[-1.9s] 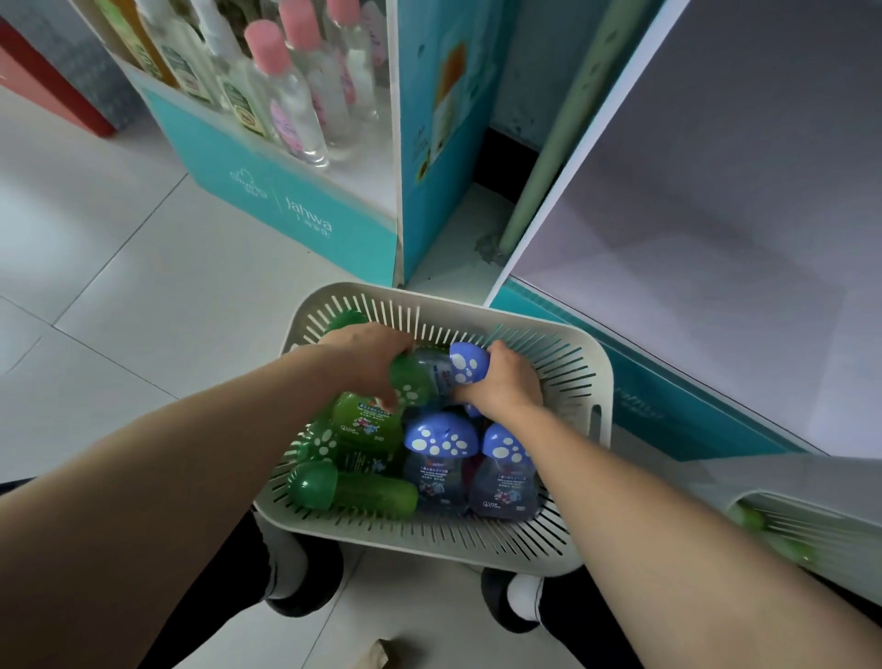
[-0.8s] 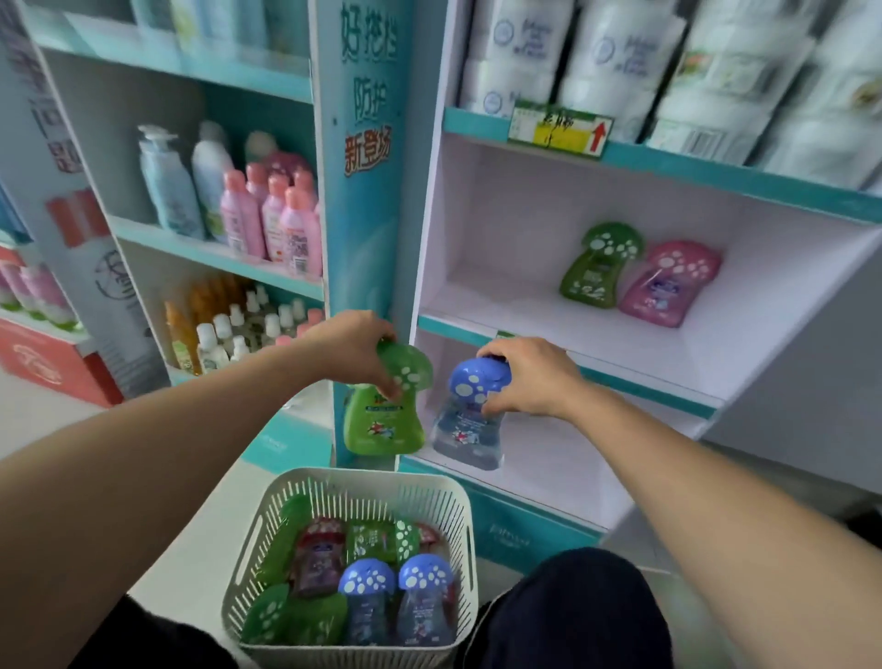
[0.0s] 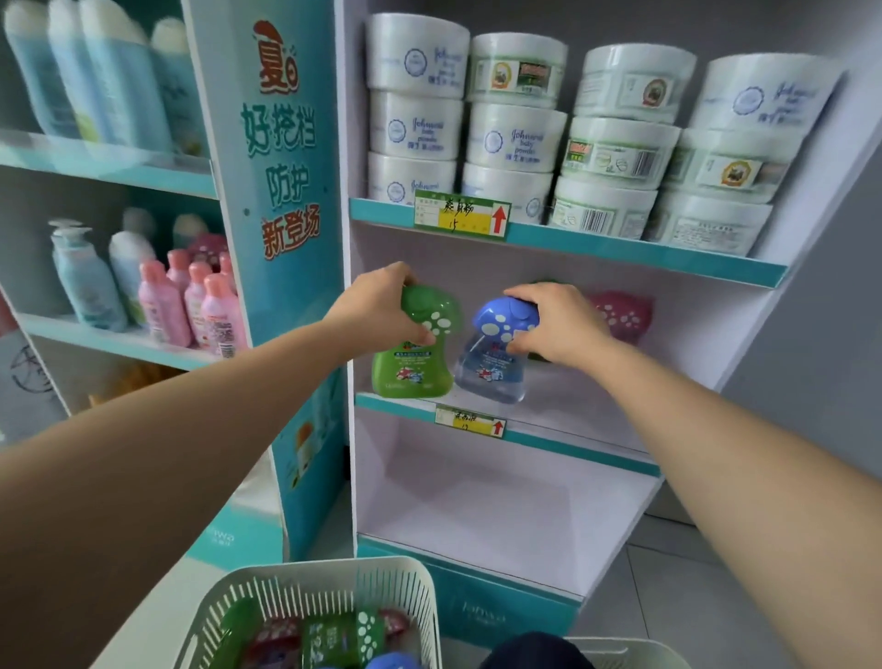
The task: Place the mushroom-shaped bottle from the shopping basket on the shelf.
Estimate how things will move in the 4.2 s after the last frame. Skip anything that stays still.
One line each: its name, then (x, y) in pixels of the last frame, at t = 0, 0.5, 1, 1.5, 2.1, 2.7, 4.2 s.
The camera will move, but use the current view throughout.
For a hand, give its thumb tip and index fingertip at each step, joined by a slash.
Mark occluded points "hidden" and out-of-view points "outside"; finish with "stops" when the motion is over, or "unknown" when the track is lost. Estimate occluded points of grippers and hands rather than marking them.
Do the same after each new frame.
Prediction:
green mushroom-shaped bottle: (415, 345) (425, 324) (423, 319) (423, 322) (422, 326) (420, 316) (433, 305)
blue mushroom-shaped bottle: (496, 349) (484, 317) (480, 318) (478, 311) stops
left hand: (435, 341)/(416, 291) (448, 317)/(428, 273) (446, 314)/(427, 275) (446, 317)/(429, 278) (444, 322)/(428, 284) (439, 314)/(432, 277) (421, 311)/(430, 258)
right hand: (507, 347)/(503, 295) (493, 318)/(490, 281) (485, 314)/(485, 285) (487, 302)/(484, 272) (486, 302)/(486, 268) (479, 369)/(476, 344) (485, 380)/(486, 363)

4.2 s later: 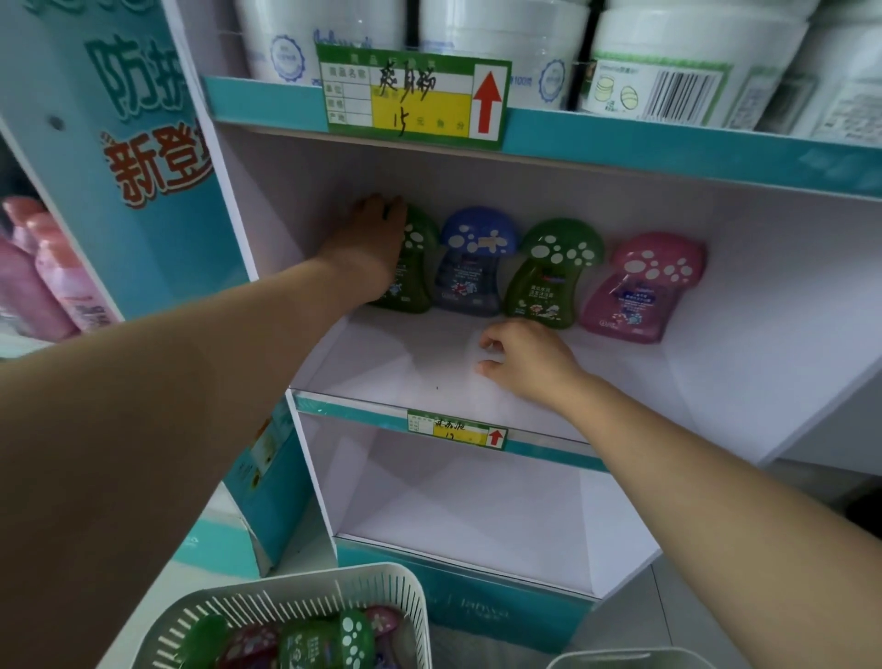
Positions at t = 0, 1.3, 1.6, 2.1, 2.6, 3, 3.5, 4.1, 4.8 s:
pink mushroom-shaped bottle: (249, 648) (249, 648) (249, 648) (249, 648) outside outside outside outside (276, 619)
left hand: (386, 271)/(395, 193) (224, 625)/(236, 582) outside/(211, 649) outside outside outside outside outside outside/(176, 625)
right hand: (477, 362)/(478, 337) (341, 591)/(348, 559) (295, 632)/(304, 602) (263, 668)/(271, 645) outside/(256, 639) outside/(258, 634) outside/(246, 660) outside/(243, 667) (269, 635)/(285, 571)

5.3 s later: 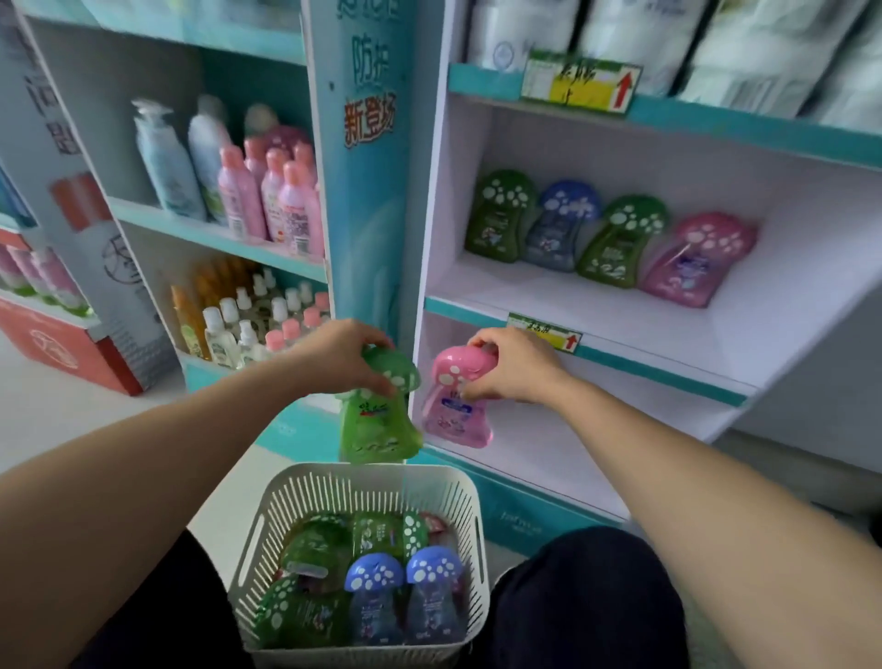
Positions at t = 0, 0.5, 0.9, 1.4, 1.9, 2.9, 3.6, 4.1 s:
green mushroom-shaped bottle: (380, 407) (494, 289) (567, 256) (581, 262) (569, 265) (604, 264) (607, 266) (611, 268)
pink mushroom-shaped bottle: (459, 396) (591, 296) (674, 267) (696, 268) (696, 277) (708, 272) stops
left hand: (396, 392)/(392, 349) (533, 266)/(512, 215) (616, 232)/(591, 183) (626, 238)/(603, 199) (613, 241)/(593, 201) (654, 242)/(639, 205) (663, 246)/(652, 214) (662, 251)/(652, 204)
right hand: (457, 398)/(462, 355) (593, 294)/(606, 244) (682, 265)/(698, 215) (705, 268)/(721, 220) (711, 261)/(720, 240) (677, 306)/(685, 278) (664, 325)/(666, 309) (662, 320)/(664, 307)

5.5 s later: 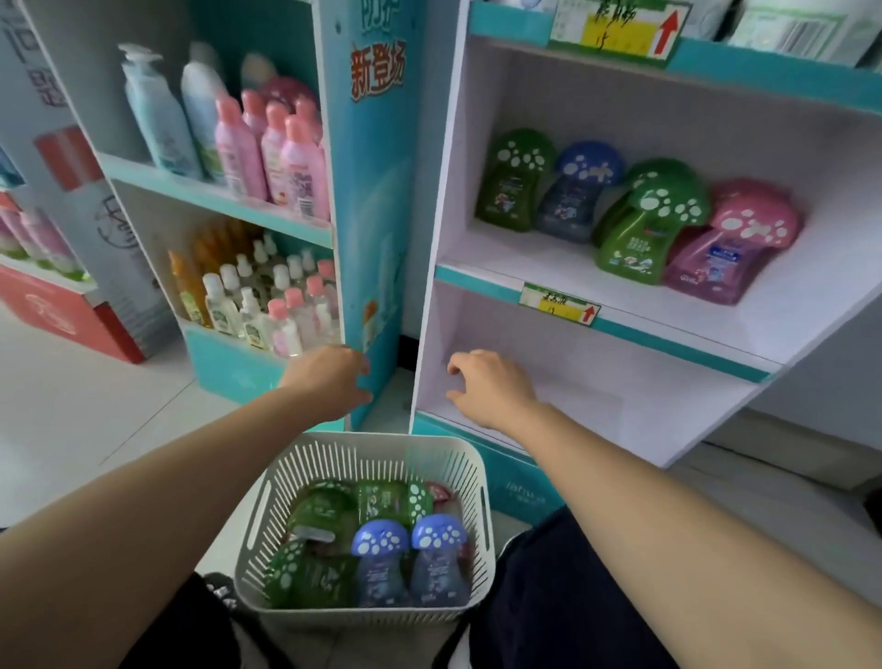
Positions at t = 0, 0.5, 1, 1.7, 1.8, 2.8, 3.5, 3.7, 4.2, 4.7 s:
green mushroom-shaped bottle: (321, 515) (321, 515) (329, 508) (334, 514) (332, 512) (328, 501) (345, 441) (351, 428) (382, 384) (450, 300)
pink mushroom-shaped bottle: (441, 498) (441, 498) (441, 498) (441, 498) (430, 498) (423, 517) (409, 462) (418, 439) (451, 358) (549, 269)
left hand: (371, 393)/(369, 366) (331, 468)/(326, 459) (319, 522)/(318, 497) (336, 526)/(331, 521) (336, 527)/(333, 518) (322, 518)/(329, 495) (352, 409)/(348, 414) (361, 407)/(352, 387) (396, 365)/(385, 347) (488, 293)/(465, 214)
right hand: (447, 385)/(450, 366) (409, 455)/(413, 442) (397, 504)/(402, 494) (420, 486)/(432, 485) (426, 484)/(432, 499) (397, 513)/(403, 494) (411, 437)/(412, 416) (421, 406)/(417, 391) (466, 310)/(456, 311) (550, 240)/(580, 208)

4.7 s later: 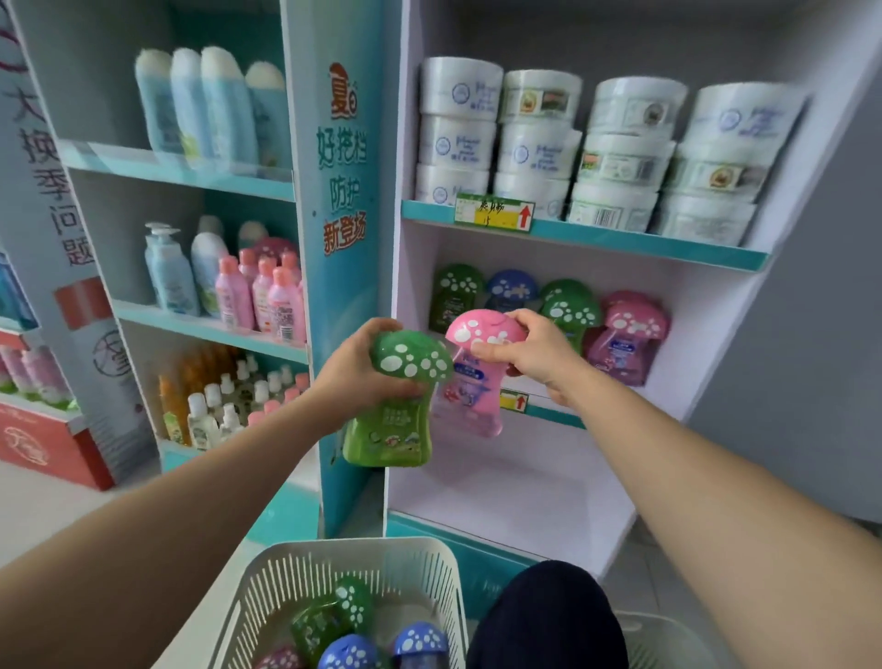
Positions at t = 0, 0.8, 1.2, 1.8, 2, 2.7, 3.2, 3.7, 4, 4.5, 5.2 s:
green mushroom-shaped bottle: (397, 399) (446, 326) (452, 316) stops
pink mushroom-shaped bottle: (475, 370) (511, 317) stops
left hand: (425, 391)/(406, 335) (463, 325)/(450, 276) (469, 315)/(452, 266) (466, 316)/(448, 269) (463, 315)/(453, 264) (458, 312)/(463, 267) (453, 313)/(458, 271) (443, 311)/(456, 263) (449, 323)/(446, 292) (373, 446)/(365, 428) (276, 626)/(273, 620)
right hand: (470, 349)/(492, 324) (503, 302)/(524, 272) (498, 313)/(511, 288) (500, 309)/(516, 300) (506, 306)/(521, 297) (504, 348)/(507, 348) (506, 356)/(507, 360) (502, 359)/(501, 360) (485, 356)/(487, 345) (421, 439)/(424, 428) (321, 569)/(325, 559)

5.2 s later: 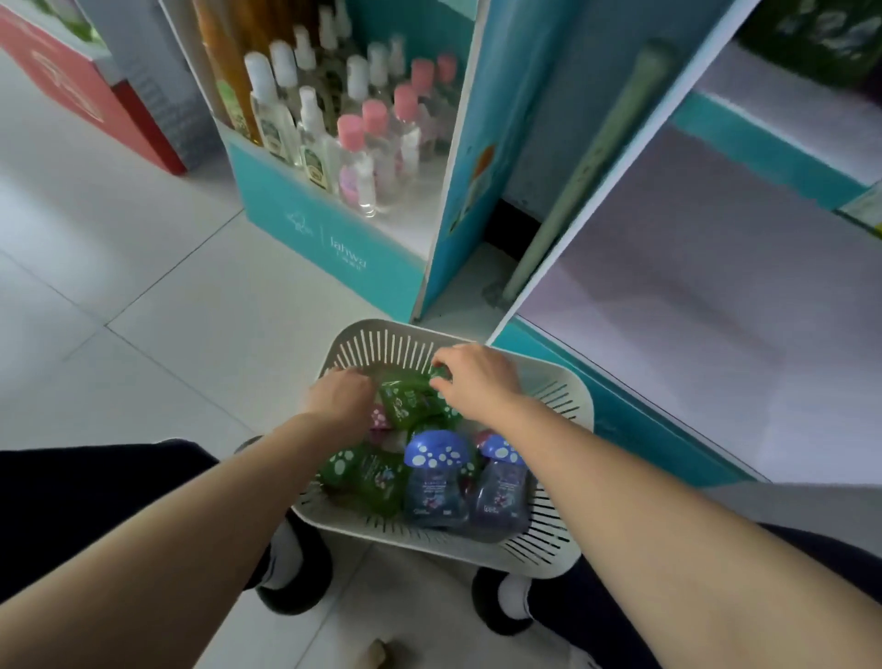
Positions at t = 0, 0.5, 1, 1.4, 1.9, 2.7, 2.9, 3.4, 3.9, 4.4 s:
green mushroom-shaped bottle: (364, 476) (371, 475) (374, 478) (376, 475) (401, 423) (837, 289) outside hidden outside outside
pink mushroom-shaped bottle: (380, 421) (380, 421) (360, 429) (378, 411) (460, 392) outside outside outside outside outside
left hand: (368, 415)/(364, 403) (341, 454)/(345, 443) (349, 434)/(339, 422) (361, 478)/(358, 447) (395, 424)/(401, 388) (851, 275)/(870, 132) outside unknown
right hand: (427, 374)/(432, 359) (378, 411)/(364, 398) (370, 427)/(361, 407) (387, 421)/(381, 372) (458, 404)/(463, 348) outside outside outside outside outside

